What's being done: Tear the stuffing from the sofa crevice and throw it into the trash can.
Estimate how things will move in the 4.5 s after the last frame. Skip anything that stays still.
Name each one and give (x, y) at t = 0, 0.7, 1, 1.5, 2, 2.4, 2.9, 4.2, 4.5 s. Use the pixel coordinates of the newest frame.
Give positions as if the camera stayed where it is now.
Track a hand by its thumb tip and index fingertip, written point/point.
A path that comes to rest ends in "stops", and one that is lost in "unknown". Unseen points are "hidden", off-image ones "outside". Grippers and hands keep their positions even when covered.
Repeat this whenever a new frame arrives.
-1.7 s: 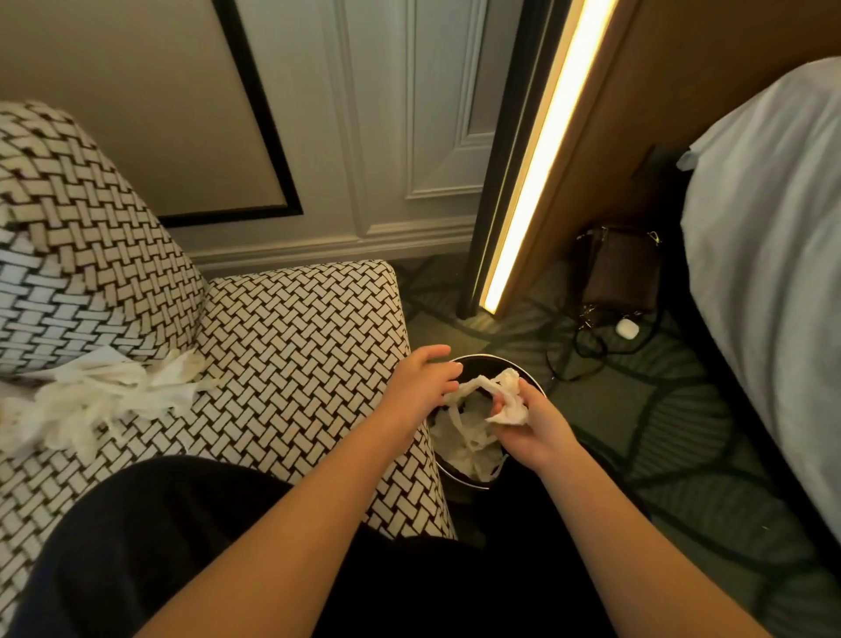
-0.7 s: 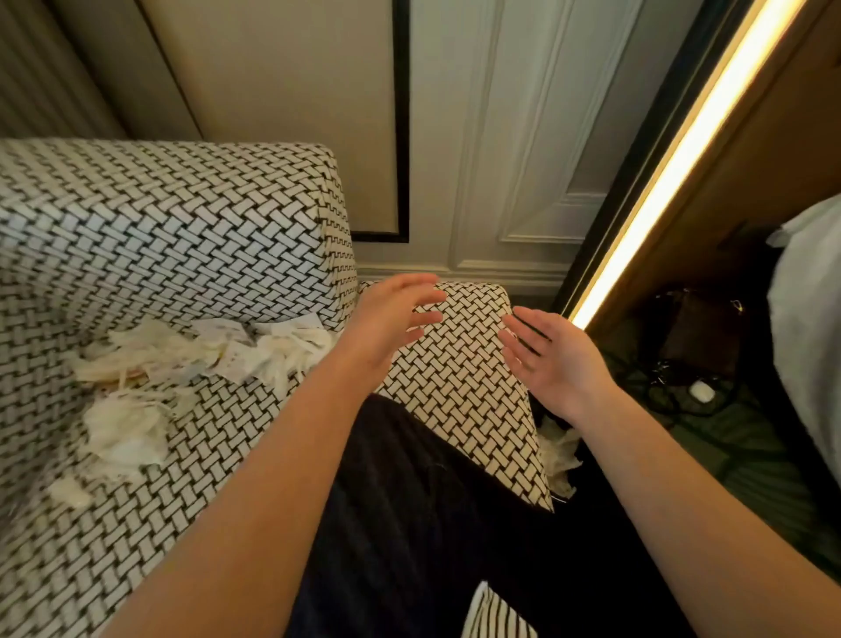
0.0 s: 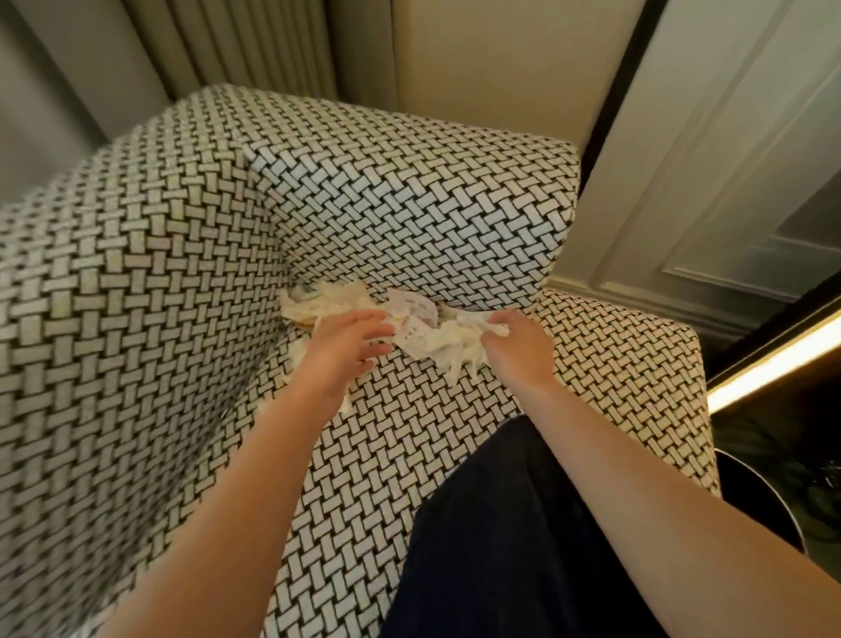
white paper packet with gold characters: (470, 317) (454, 307) (482, 292) (484, 293) (523, 302) (592, 345) (785, 494) hidden hidden
white paper packet with gold characters: (414, 337) (414, 337) (414, 337) (414, 337) (406, 328) (489, 328) (710, 413) hidden hidden
left hand: (382, 324)/(393, 316) (394, 370)/(404, 362) (410, 372)/(417, 355) (425, 384)/(425, 352) (393, 334)/(412, 325) (480, 324)/(495, 310) (708, 400)/(721, 391) (798, 451)/(797, 439) (730, 381)/(732, 370)
right hand: (491, 330)/(490, 315) (477, 329)/(470, 313) (511, 304)/(499, 287) (511, 303)/(500, 292) (553, 320)/(555, 297) (626, 368)/(637, 351) (835, 516)/(838, 503) (815, 498)/(790, 488) (716, 416)/(704, 407)

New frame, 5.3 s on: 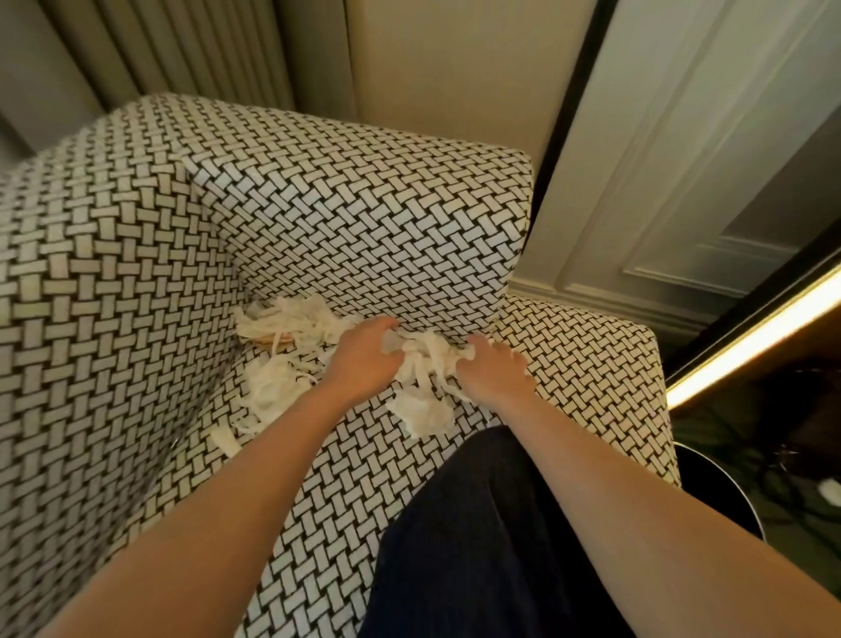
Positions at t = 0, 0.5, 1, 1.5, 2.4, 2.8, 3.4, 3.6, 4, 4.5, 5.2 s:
clump of shredded white tissue: (427, 358) (441, 360) (439, 361) (437, 362) (450, 361) (445, 360) (440, 361) (436, 359) (422, 362) (399, 354) (411, 386)
left hand: (403, 346)/(399, 315) (435, 365)/(415, 337) (419, 360)/(419, 333) (424, 371)/(422, 343) (437, 370)/(433, 343) (432, 358)/(429, 342) (431, 360)/(423, 342) (429, 355)/(424, 344) (415, 354)/(412, 334) (384, 354)/(393, 316) (384, 368)/(383, 336)
right hand: (461, 360)/(470, 332) (443, 376)/(458, 343) (430, 387)/(447, 350) (431, 386)/(450, 347) (449, 392)/(448, 364) (445, 372)/(439, 358) (436, 387)/(453, 343) (431, 396)/(445, 348) (429, 399)/(425, 344) (406, 388)/(399, 334) (448, 352)/(442, 352)

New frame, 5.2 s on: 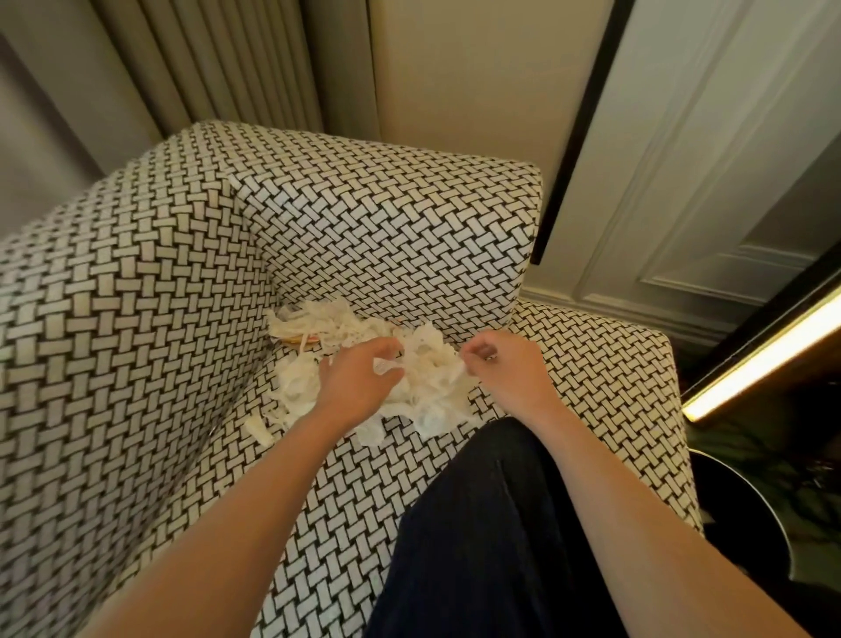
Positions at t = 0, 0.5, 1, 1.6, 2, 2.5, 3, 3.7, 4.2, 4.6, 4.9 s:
crumpled white tissue wad: (427, 342) (427, 342) (451, 349) (555, 369) (587, 381) (566, 370) (715, 432) (795, 501) hidden hidden hidden
small white tissue scrap: hidden hidden hidden hidden hidden (393, 355) (612, 366) hidden hidden hidden hidden
left hand: (402, 363)/(401, 335) (391, 412)/(395, 379) (396, 412)/(391, 382) (432, 329)/(426, 332) (396, 407)/(394, 367) (386, 366)/(386, 341) (610, 364)/(602, 348) (768, 451)/(744, 436) (732, 418)/(722, 414) (607, 322)/(623, 327) (429, 315)/(445, 317)
right hand: (462, 349)/(456, 349) (461, 407)/(453, 357) (468, 350)/(471, 357) (593, 370)/(585, 363) (619, 391)/(608, 376) (597, 380)/(586, 365) (738, 440)/(727, 427) (806, 509)/(787, 502) (775, 495)/(746, 490) (665, 380)/(652, 371) (495, 349)/(481, 343)

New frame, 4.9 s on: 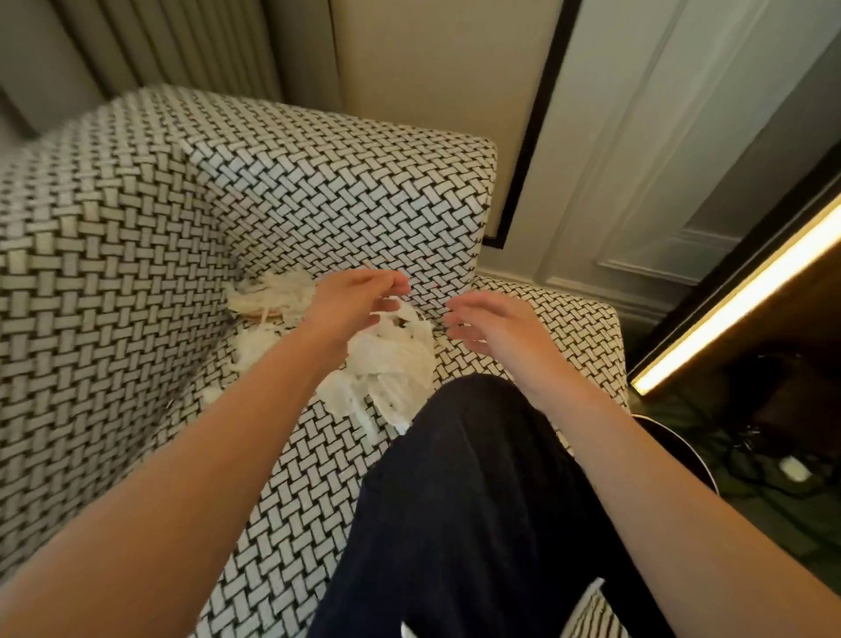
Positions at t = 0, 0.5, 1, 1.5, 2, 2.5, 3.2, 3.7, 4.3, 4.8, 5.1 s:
narrow crumpled tissue piece: hidden (335, 385) (349, 360) (433, 319) (430, 320) (430, 321) (458, 318) (645, 399) (725, 474) (685, 458) hidden
flat torn tissue sheet: (401, 362) (401, 362) (401, 362) (401, 362) (397, 365) (390, 374) (378, 267) (589, 310) (695, 391) (684, 443) hidden
left hand: (392, 278)/(408, 281) (281, 327)/(298, 327) (264, 351)/(279, 347) (375, 369)/(373, 331) (374, 375)/(373, 358) (379, 388)/(381, 393) (365, 295)/(361, 302) (582, 313)/(571, 311) (695, 388)/(678, 381) (698, 417)/(683, 403) (663, 392)/(667, 385)
right hand: (455, 308)/(441, 304) (332, 409)/(318, 392) (338, 353)/(330, 347) (424, 290)/(421, 292) (423, 297)/(420, 297) (426, 296)/(426, 293) (455, 295)/(453, 283) (634, 370)/(616, 360) (706, 471)/(703, 456) (734, 456)/(697, 458) (713, 444)/(681, 435)

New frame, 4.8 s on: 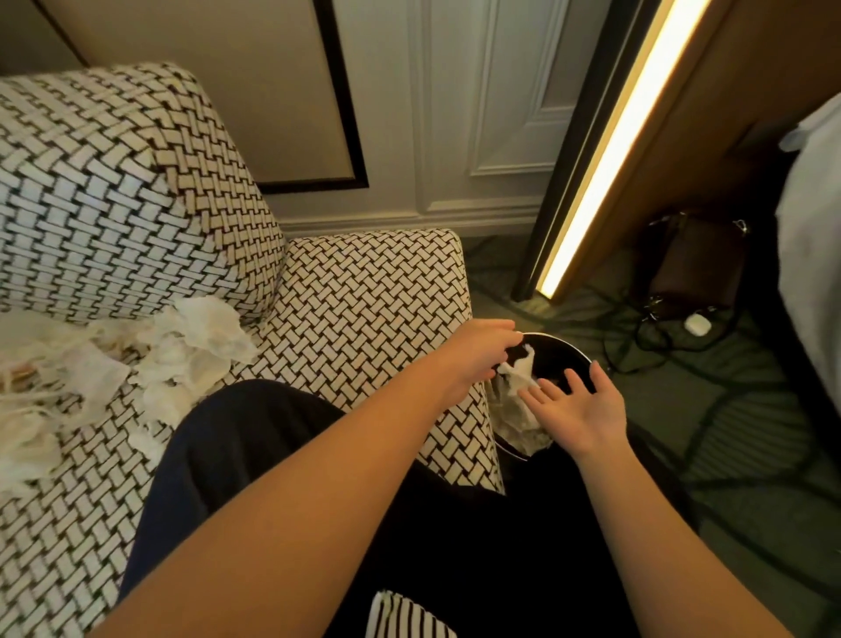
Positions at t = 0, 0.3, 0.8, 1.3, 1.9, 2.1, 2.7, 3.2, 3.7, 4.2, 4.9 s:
small folded tissue piece: hidden hidden hidden (162, 325) (171, 323) (136, 306) (123, 303) (130, 319) (134, 318) (226, 288) (353, 305)
ragged white tissue piece: hidden hidden hidden hidden (184, 372) (184, 372) (184, 372) (184, 372) (190, 367) (129, 357) (231, 302)
left hand: (518, 342)/(513, 326) (467, 330)/(481, 316) (225, 269)/(245, 248) (19, 358)/(41, 335) (105, 429)/(110, 403) (126, 474)/(135, 404) (141, 450)/(159, 422) (56, 411)/(45, 394) (181, 416)/(176, 398) (99, 370)/(112, 366) (213, 300)/(224, 304)
right hand: (581, 362)/(559, 369) (546, 363)/(527, 357) (313, 294)/(307, 288) (171, 337)/(168, 324) (184, 348)/(180, 311) (166, 331)/(146, 300) (144, 310)/(129, 295) (150, 319)/(135, 307) (154, 321)/(135, 308) (240, 294)/(241, 276) (359, 308)/(365, 293)

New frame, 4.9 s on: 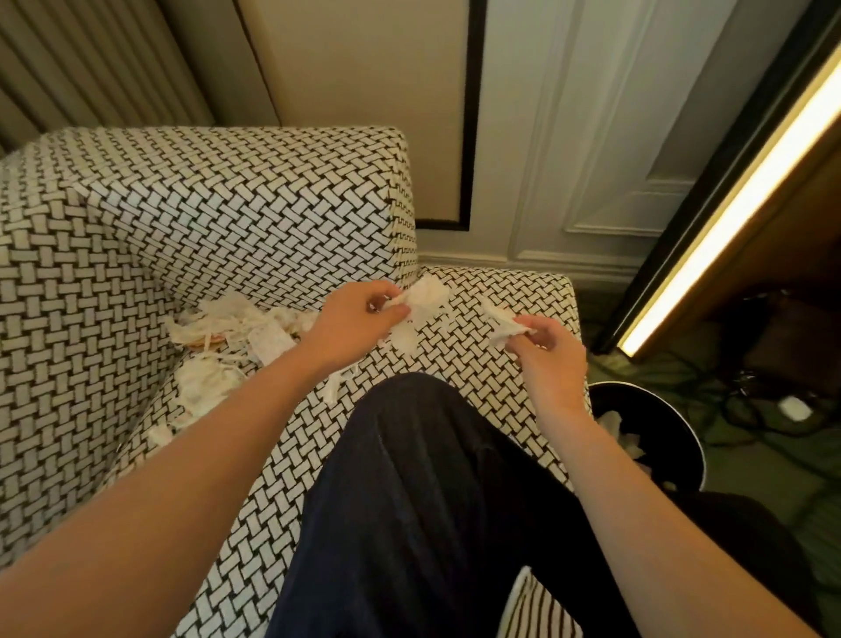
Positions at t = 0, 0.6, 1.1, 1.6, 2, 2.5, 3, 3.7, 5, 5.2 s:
small folded tissue piece: (503, 324) (670, 393) (678, 411) hidden hidden hidden hidden hidden hidden hidden
ragged white tissue piece: (420, 305) (634, 347) (657, 382) (669, 383) (658, 427) hidden hidden hidden hidden hidden
white printed paper tag: (271, 342) (271, 342) (271, 342) (271, 342) (271, 342) (271, 342) (271, 342) (271, 342) (275, 349) (246, 353)
clump of shredded white tissue: (300, 322) (300, 322) (300, 322) (300, 322) (300, 322) (300, 322) (300, 322) (301, 324) (298, 327) (267, 322)
left hand: (411, 301)/(415, 305) (623, 338)/(627, 343) (640, 378)/(639, 355) (655, 372)/(646, 352) (652, 374)/(651, 356) (495, 289)/(509, 285) (273, 401)/(273, 367) (252, 430)/(242, 385) (253, 433)/(243, 395) (252, 433)/(243, 394)
right hand: (508, 326)/(514, 314) (672, 401)/(675, 391) (672, 413)/(671, 404) (680, 412)/(677, 411) (699, 413)/(698, 412) (567, 319)/(557, 313) (323, 296)/(318, 291) (292, 338)/(303, 344) (301, 342)/(286, 320) (266, 342)/(263, 330)

